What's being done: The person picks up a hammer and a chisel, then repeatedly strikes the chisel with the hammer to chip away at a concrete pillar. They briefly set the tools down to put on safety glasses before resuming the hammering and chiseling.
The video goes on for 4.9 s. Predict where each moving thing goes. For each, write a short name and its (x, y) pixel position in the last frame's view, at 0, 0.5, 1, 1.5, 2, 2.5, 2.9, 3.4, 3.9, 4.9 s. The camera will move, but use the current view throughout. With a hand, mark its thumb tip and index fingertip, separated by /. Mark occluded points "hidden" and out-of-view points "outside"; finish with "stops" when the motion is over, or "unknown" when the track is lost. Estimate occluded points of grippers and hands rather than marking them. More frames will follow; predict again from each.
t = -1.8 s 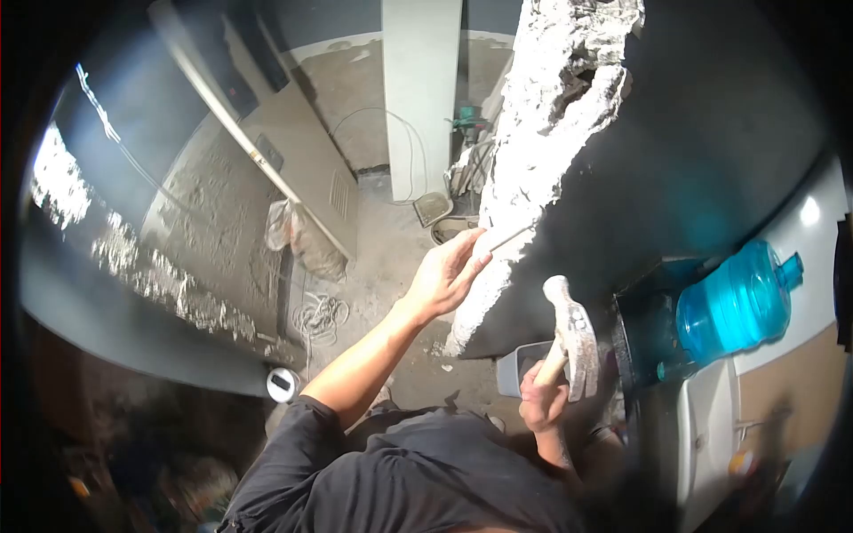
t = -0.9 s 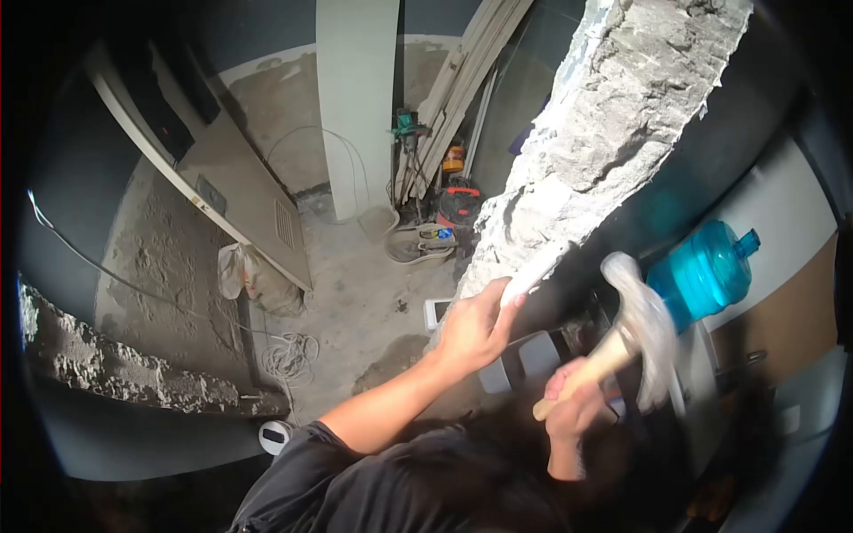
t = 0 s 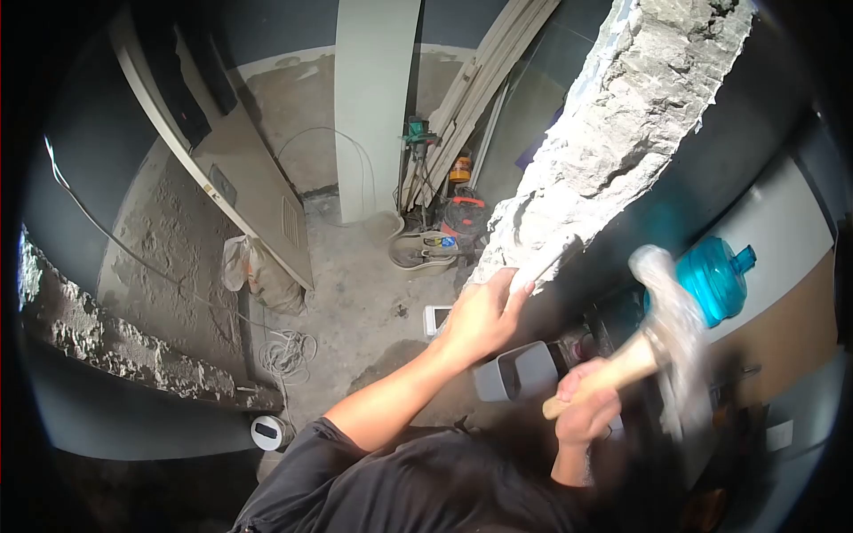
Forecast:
claw hammer with wooden handle: (640, 354) (674, 401) (677, 385) (666, 386) (641, 352) (610, 335) (664, 356) (628, 344) (633, 317) (654, 296)
chisel with white handle: (541, 261) (543, 259) (542, 258) (542, 258) (541, 259) (541, 258) (513, 304) (547, 277) (545, 262) (543, 250)
left hand: (527, 286)/(517, 279) (531, 282)/(515, 277) (531, 283)/(516, 279) (530, 281)/(513, 281) (529, 281)/(509, 284) (525, 281)/(503, 287) (503, 320)/(498, 309) (536, 299)/(528, 291) (530, 283)/(513, 295) (532, 262)/(507, 270)
right hand: (607, 393)/(582, 372) (649, 418)/(610, 381) (643, 407)/(600, 381) (620, 387)/(589, 364) (602, 367)/(574, 360) (592, 377)/(569, 364) (633, 384)/(597, 371) (615, 387)/(577, 381) (625, 371)/(603, 365) (642, 354)/(630, 358)

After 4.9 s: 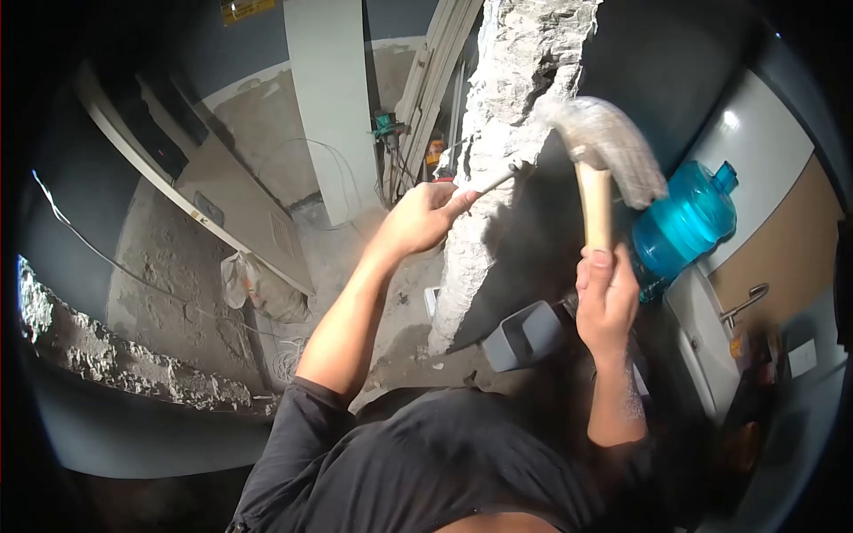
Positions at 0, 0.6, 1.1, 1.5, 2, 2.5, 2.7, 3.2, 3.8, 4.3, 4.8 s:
claw hammer with wooden handle: (596, 191) (659, 200) (592, 267) (618, 277) (559, 252) (572, 249) (629, 322) (600, 308) (550, 251) (597, 307) (551, 276)
chisel with white handle: (485, 181) (462, 159) (490, 233) (488, 193) (500, 198) (502, 195) (503, 196) (502, 197) (501, 197) (512, 235) (481, 196)
left hand: (474, 192)/(457, 208) (438, 179)/(441, 196) (471, 253)/(462, 233) (480, 214)/(473, 208) (495, 215)/(487, 216) (497, 214)/(490, 216) (497, 215)/(490, 217) (499, 216)/(490, 215) (500, 219)/(489, 215) (493, 252)/(488, 246) (470, 214)/(464, 210)
right hand: (598, 249)/(592, 262) (629, 255)/(603, 256) (585, 303)/(556, 310) (601, 307)/(572, 305) (552, 289)/(536, 299) (561, 283)/(545, 294) (584, 311)/(566, 293) (562, 299)/(544, 295) (544, 278)/(528, 288) (581, 326)/(561, 309) (540, 302)/(526, 310)

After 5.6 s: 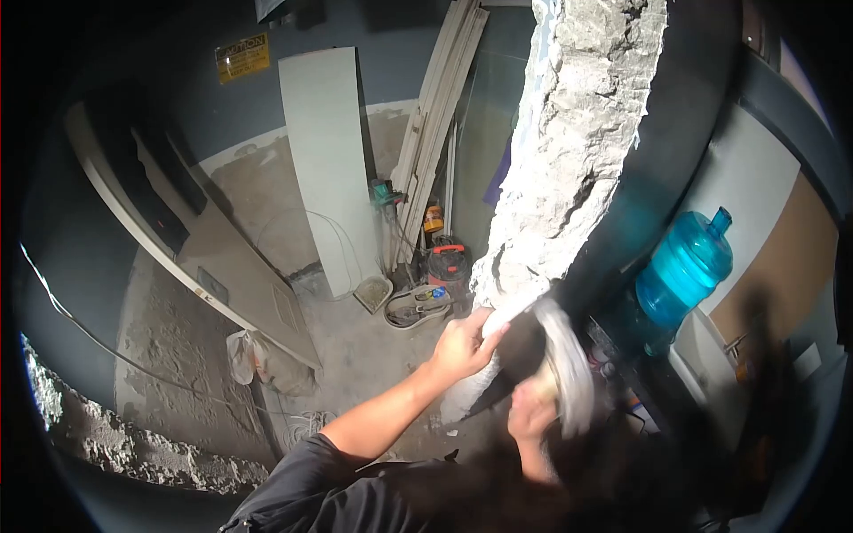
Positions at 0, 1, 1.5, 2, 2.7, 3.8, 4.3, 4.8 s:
claw hammer with wooden handle: (553, 373) (554, 367) (582, 392) (608, 409) (593, 419) (586, 367) (569, 380) (560, 399)
right hand: (532, 403)/(527, 398) (537, 397)/(530, 391) (560, 413)/(545, 407) (583, 426)/(562, 409) (558, 423)/(557, 396) (576, 392)/(553, 394) (560, 406)/(540, 408) (542, 420)/(530, 415)

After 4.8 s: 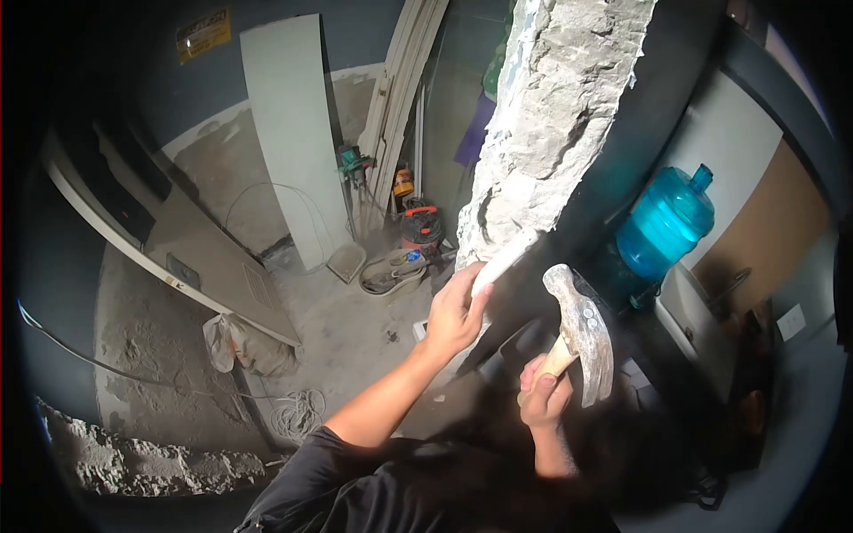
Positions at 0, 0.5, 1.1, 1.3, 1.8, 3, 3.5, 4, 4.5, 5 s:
claw hammer with wooden handle: (564, 350) (549, 327) (547, 333) (572, 354) (580, 383) (574, 339) (548, 343) (565, 327) (562, 282) (583, 315)
chisel with white handle: (504, 260) (499, 254) (497, 258) (496, 255) (501, 255) (498, 270) (498, 243) (496, 230) (494, 215) (501, 214)
right hand: (548, 374)/(532, 371) (535, 357)/(526, 357) (529, 353)/(522, 354) (548, 374)/(535, 363) (543, 365)/(529, 359) (558, 358)/(538, 356) (536, 372)/(528, 370) (555, 357)/(535, 355) (546, 317)/(527, 321) (559, 331)/(534, 335)

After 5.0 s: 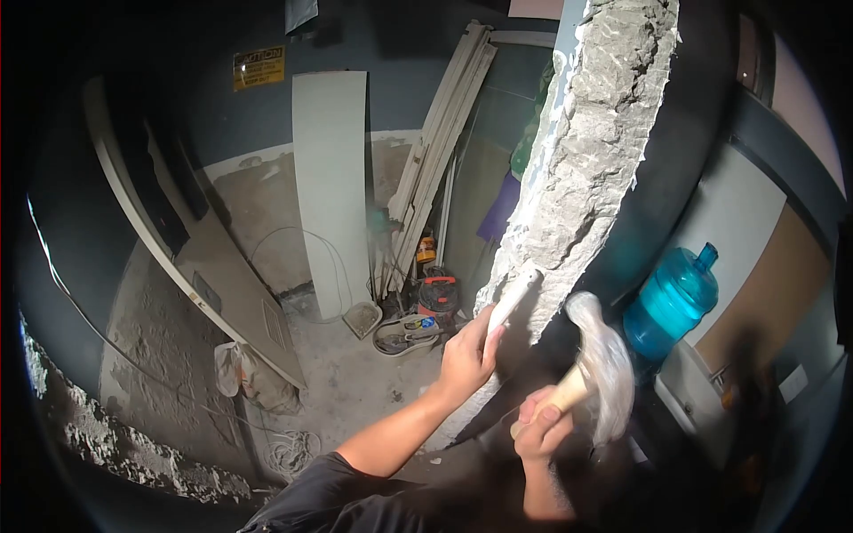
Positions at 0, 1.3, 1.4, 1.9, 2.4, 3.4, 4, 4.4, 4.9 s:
claw hammer with wooden handle: (574, 386) (598, 420) (589, 416) (553, 405) (530, 383) (557, 395) (591, 467) (600, 446) (611, 459)
chisel with white handle: (513, 297) (512, 347) (503, 338) (505, 331) (499, 326) (499, 319) stops
left hand: (499, 326)/(493, 304) (502, 367)/(499, 350) (494, 357)/(488, 345) (496, 349)/(492, 341) (492, 343)/(485, 345) (488, 339)/(478, 344) stops
right hand: (552, 398)/(531, 401) (584, 437)/(559, 431) (574, 436)/(552, 431) (540, 427)/(533, 427) (515, 407)/(522, 400) (528, 416)/(515, 415) (538, 444)/(525, 427) (556, 440)/(531, 431) (567, 452)/(540, 434)

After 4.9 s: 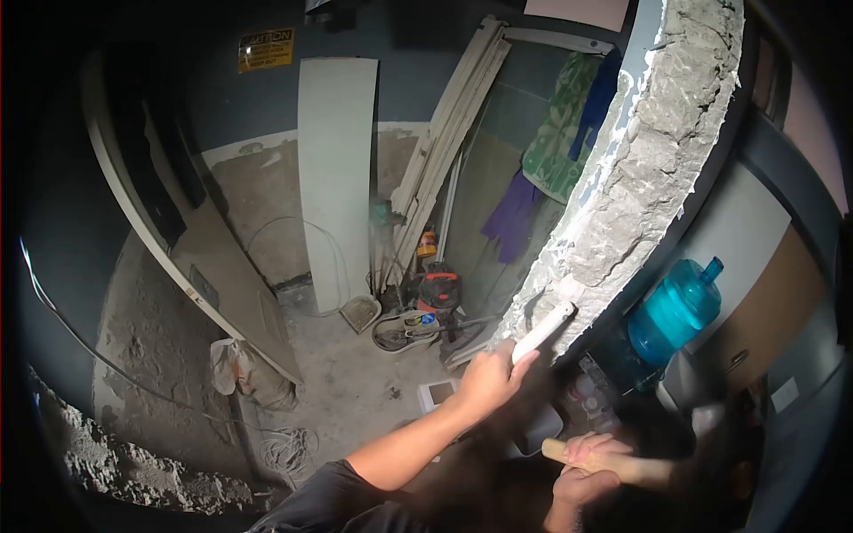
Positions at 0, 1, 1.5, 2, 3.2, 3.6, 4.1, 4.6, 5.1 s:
claw hammer with wooden handle: (649, 470) (592, 404) (590, 402) (634, 438) (554, 424) (573, 391) (605, 388) (608, 341) (616, 340)
chisel with white handle: (542, 330) (531, 339) (537, 336) (537, 336) (440, 392) (522, 314) (545, 282) (556, 290) (556, 293)
left hand: (533, 355)/(511, 359) (524, 358)/(509, 359) (533, 357)/(516, 361) (535, 357)/(516, 364) (438, 409)/(429, 410) (517, 341)/(502, 346) (530, 295)/(509, 291) (542, 305)/(518, 299) (544, 306)/(513, 302)
right hand: (612, 466)/(583, 449) (577, 425)/(558, 429) (576, 424)/(558, 422) (605, 444)/(589, 427) (542, 428)/(541, 424) (580, 415)/(562, 426) (600, 416)/(573, 418) (608, 377)/(605, 378) (607, 377)/(604, 377)

